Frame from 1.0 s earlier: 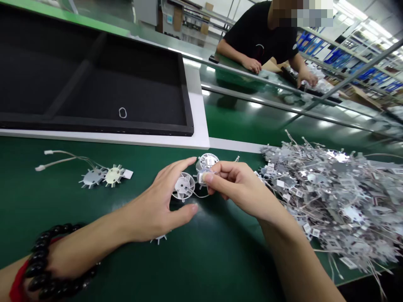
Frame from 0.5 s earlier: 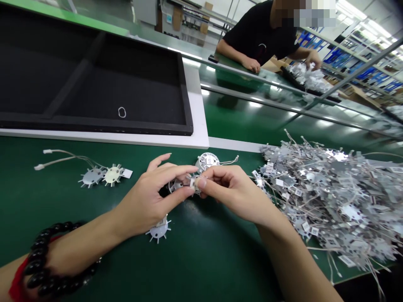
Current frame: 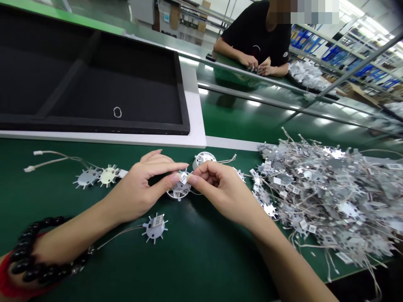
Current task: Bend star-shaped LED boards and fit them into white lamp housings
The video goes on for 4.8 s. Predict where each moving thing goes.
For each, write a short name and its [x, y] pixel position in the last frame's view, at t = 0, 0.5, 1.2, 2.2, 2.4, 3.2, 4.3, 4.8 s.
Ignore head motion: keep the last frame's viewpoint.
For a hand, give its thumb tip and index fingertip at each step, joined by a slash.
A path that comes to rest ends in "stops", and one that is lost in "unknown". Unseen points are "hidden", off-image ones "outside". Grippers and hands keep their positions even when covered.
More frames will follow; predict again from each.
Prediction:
left hand: [180, 175]/[189, 169] [178, 174]/[184, 173] [179, 172]/[183, 172] [178, 171]/[184, 169] [178, 171]/[184, 168] [176, 179]/[192, 180] [192, 202]/[190, 180] [188, 201]/[192, 176]
right hand: [186, 177]/[191, 184] [181, 180]/[189, 186] [180, 178]/[187, 186] [181, 180]/[186, 184] [180, 180]/[186, 185] [195, 191]/[194, 190] [206, 191]/[205, 197] [198, 183]/[194, 187]

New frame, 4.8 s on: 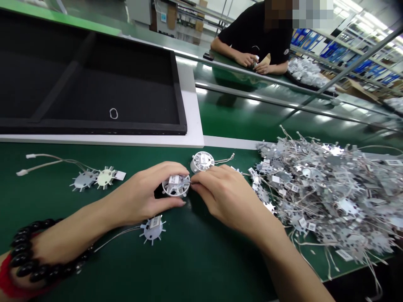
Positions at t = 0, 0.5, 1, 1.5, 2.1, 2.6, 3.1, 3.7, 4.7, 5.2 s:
white round lamp housing: [176, 186] [174, 185] [172, 188] [169, 190] [172, 192] [176, 181] [179, 176] [185, 181] [221, 95] [217, 73]
star-shaped LED board with wire: [176, 183] [173, 180] [171, 180] [168, 179] [170, 182] [175, 176] [179, 175] [185, 180] hidden hidden
left hand: [186, 201]/[189, 176] [181, 197]/[186, 176] [183, 201]/[183, 175] [177, 195]/[182, 176] [181, 205]/[178, 167] [186, 196]/[182, 155] [179, 188]/[182, 155] [175, 187]/[178, 145] [172, 189]/[189, 174] unknown
right hand: [195, 184]/[192, 187] [211, 176]/[195, 182] [197, 181]/[192, 183] [199, 180]/[187, 186] [184, 196]/[177, 179] [193, 184]/[180, 175] [205, 172]/[198, 147] [180, 196]/[179, 165] [214, 98]/[221, 92] [211, 74]/[219, 71]

